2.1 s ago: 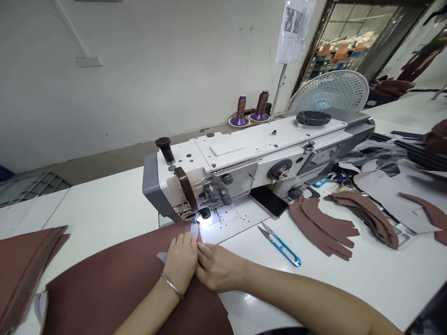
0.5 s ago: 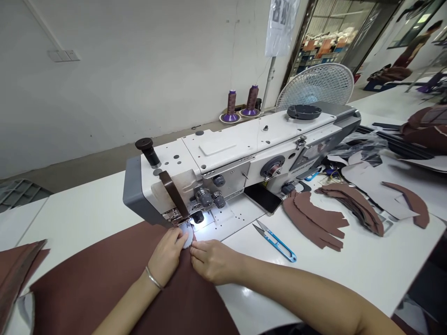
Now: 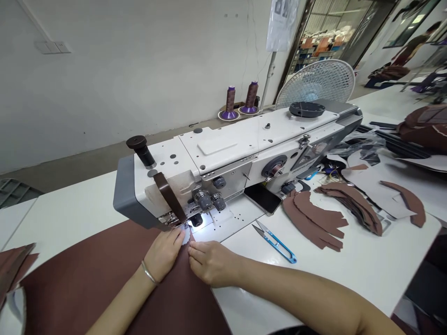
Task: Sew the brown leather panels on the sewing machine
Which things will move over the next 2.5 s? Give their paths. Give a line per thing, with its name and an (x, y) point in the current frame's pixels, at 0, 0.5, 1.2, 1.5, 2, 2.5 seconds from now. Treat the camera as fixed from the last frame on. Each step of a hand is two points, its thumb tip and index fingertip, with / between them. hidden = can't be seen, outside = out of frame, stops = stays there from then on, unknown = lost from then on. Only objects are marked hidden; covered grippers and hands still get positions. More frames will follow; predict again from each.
large brown leather panel: (112, 279) (110, 274) (103, 268) (102, 266) (99, 254) (104, 240)

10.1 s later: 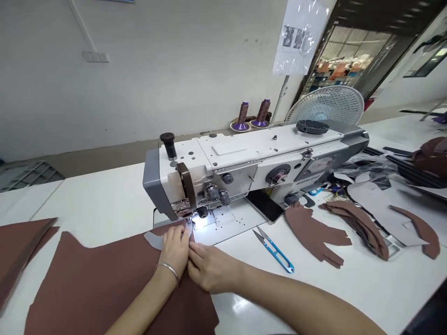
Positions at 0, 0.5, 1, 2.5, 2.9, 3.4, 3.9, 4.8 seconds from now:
large brown leather panel: (112, 284) (114, 277) (111, 289) (115, 267) (117, 262) (117, 249) (115, 247) (112, 234)
curved brown strip with grey backing: (164, 239) (165, 238) (187, 235) (187, 226) (189, 225) (189, 223) (191, 226) (191, 230)

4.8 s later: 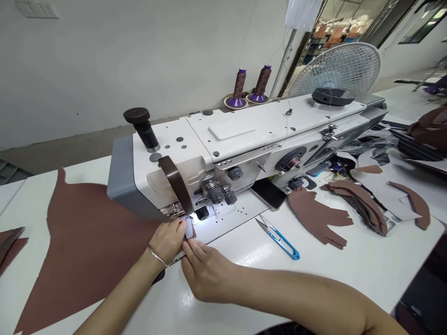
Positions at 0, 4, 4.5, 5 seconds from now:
large brown leather panel: (91, 247) hidden hidden (95, 264)
curved brown strip with grey backing: hidden (366, 203) (164, 293) (155, 253)
right hand: (189, 268)/(184, 256) (426, 241)/(396, 220) outside/(163, 303) unknown

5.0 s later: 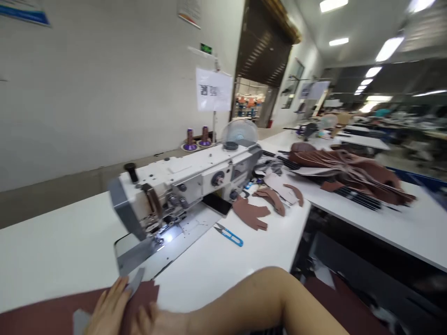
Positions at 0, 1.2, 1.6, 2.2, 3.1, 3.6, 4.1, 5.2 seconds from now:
large brown leather panel: (59, 316) outside outside outside outside (79, 319) (81, 307) (81, 294)
curved brown strip with grey backing: (129, 288) (140, 263) (157, 258) (161, 249) (162, 250) (161, 246) (161, 251) (161, 244)
left hand: (112, 306)/(135, 286) (148, 273)/(150, 262) (153, 278)/(161, 265) (156, 267)/(165, 252) (160, 268)/(162, 258) (159, 260)/(164, 252) (153, 254)/(160, 253) (157, 249)/(159, 251)

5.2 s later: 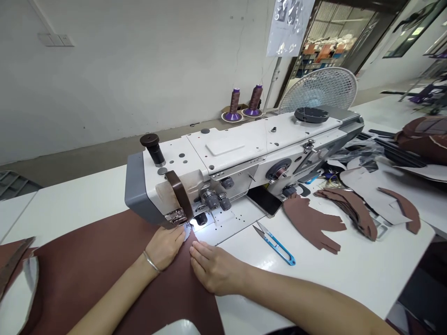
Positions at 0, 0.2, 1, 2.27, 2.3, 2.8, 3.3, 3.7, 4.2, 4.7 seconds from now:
large brown leather panel: (108, 270) (104, 266) (97, 262) (103, 229) (103, 229) (102, 231) (99, 235) (114, 238) (134, 152) hidden
curved brown strip with grey backing: (27, 287) (26, 282) (26, 281) (61, 222) (61, 222) (57, 221) (41, 225) (36, 229) hidden hidden
large brown leather panel: (10, 258) (10, 258) (10, 258) (10, 258) (10, 258) (10, 258) (10, 258) (10, 258) (10, 258) outside
left hand: (182, 237)/(186, 236) (184, 235)/(186, 238) (183, 235)/(186, 233) (174, 224)/(178, 222) (174, 225)/(179, 222) (174, 224)/(179, 221) (170, 241)/(179, 230) (168, 268)/(169, 248) (94, 250)/(99, 229) outside
right hand: (195, 271)/(190, 260) (195, 268)/(189, 257) (194, 272)/(189, 261) (180, 258)/(175, 245) (180, 258)/(175, 245) (180, 259)/(175, 247) (181, 260)/(176, 247) (184, 261)/(173, 253) (189, 254)/(176, 250) (190, 254)/(177, 252)

